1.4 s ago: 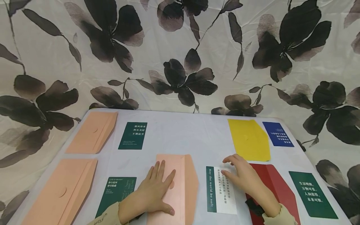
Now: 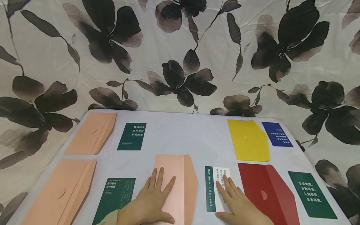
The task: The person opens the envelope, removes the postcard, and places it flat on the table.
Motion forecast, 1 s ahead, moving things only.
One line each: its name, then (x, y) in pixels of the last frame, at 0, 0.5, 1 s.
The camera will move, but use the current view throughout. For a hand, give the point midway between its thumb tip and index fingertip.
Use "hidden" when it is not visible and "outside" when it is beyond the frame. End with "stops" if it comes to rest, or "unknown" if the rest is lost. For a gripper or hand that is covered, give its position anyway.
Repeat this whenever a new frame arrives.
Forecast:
pink envelope: (174, 188) (174, 185) (173, 181)
left hand: (170, 197) (171, 193) (171, 189)
right hand: (209, 197) (208, 194) (208, 190)

